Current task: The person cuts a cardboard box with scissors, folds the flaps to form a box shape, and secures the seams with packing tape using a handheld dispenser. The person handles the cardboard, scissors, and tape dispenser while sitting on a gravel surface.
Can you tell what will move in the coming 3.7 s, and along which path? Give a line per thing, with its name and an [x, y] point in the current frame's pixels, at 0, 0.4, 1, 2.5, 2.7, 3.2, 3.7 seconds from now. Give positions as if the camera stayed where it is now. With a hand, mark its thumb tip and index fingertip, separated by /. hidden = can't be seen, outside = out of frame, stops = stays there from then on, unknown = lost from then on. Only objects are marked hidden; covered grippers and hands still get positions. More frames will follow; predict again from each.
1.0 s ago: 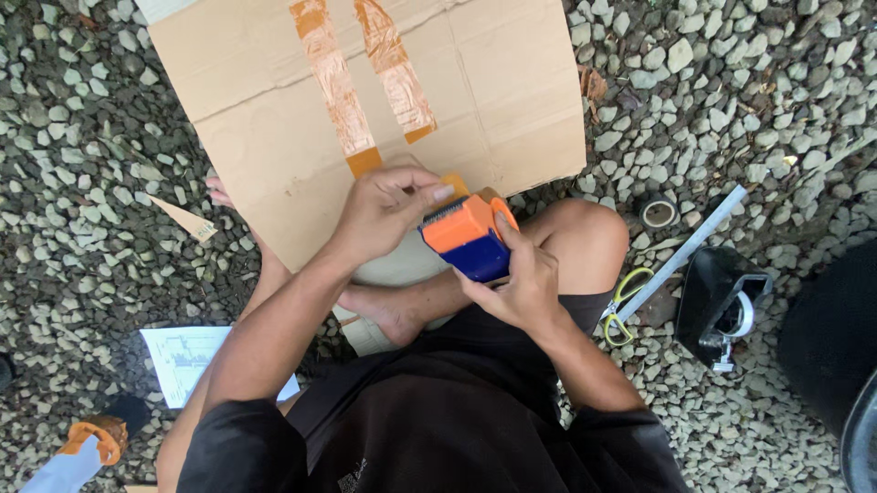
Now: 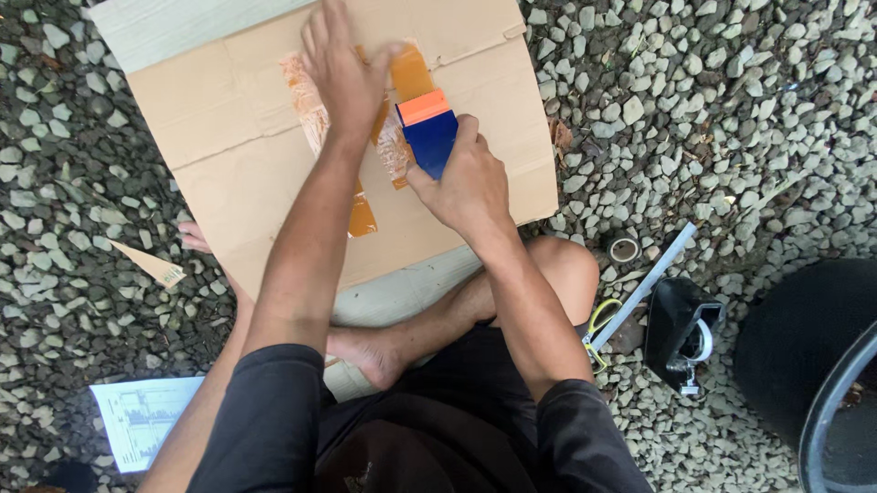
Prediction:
orange and blue tape dispenser: [428, 131] [425, 134] [465, 253] [647, 176] [656, 200] stops
brown cardboard box with tape strips: [343, 137] [340, 140] [338, 139] [359, 126] [359, 126] [359, 126] [366, 120]
left hand: [397, 51]/[364, 12] [404, 88]/[411, 43] [424, 107]/[416, 56] [414, 336]/[412, 318] [399, 324]/[399, 308] [406, 255]/[405, 233] [410, 211]/[417, 189]
right hand: [410, 168]/[462, 124] [413, 167]/[455, 96] [460, 276]/[491, 223] [631, 196]/[676, 166] [590, 198]/[628, 176] [546, 207]/[564, 196] [488, 118]/[505, 74]

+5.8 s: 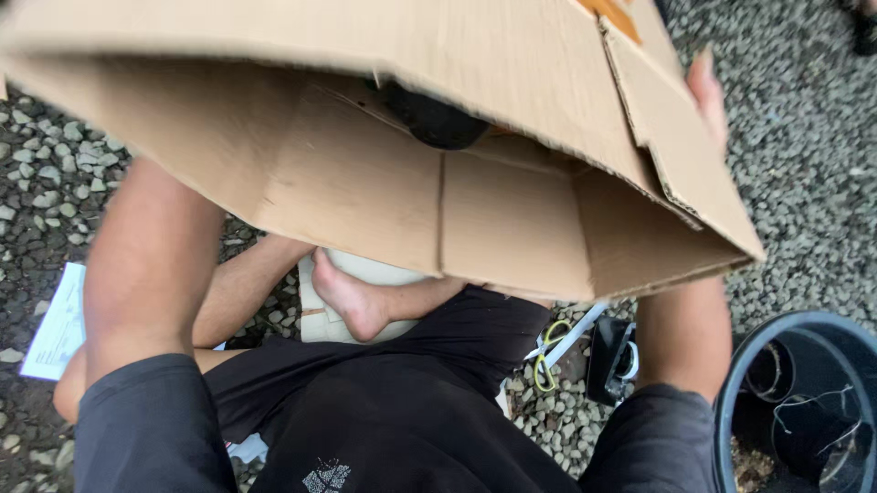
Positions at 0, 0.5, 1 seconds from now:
brown cardboard box with tape strips: [411, 123] [416, 135] [380, 160]
right hand: [706, 60]/[630, 46] [680, 110]/[621, 98] [654, 86]/[624, 69]

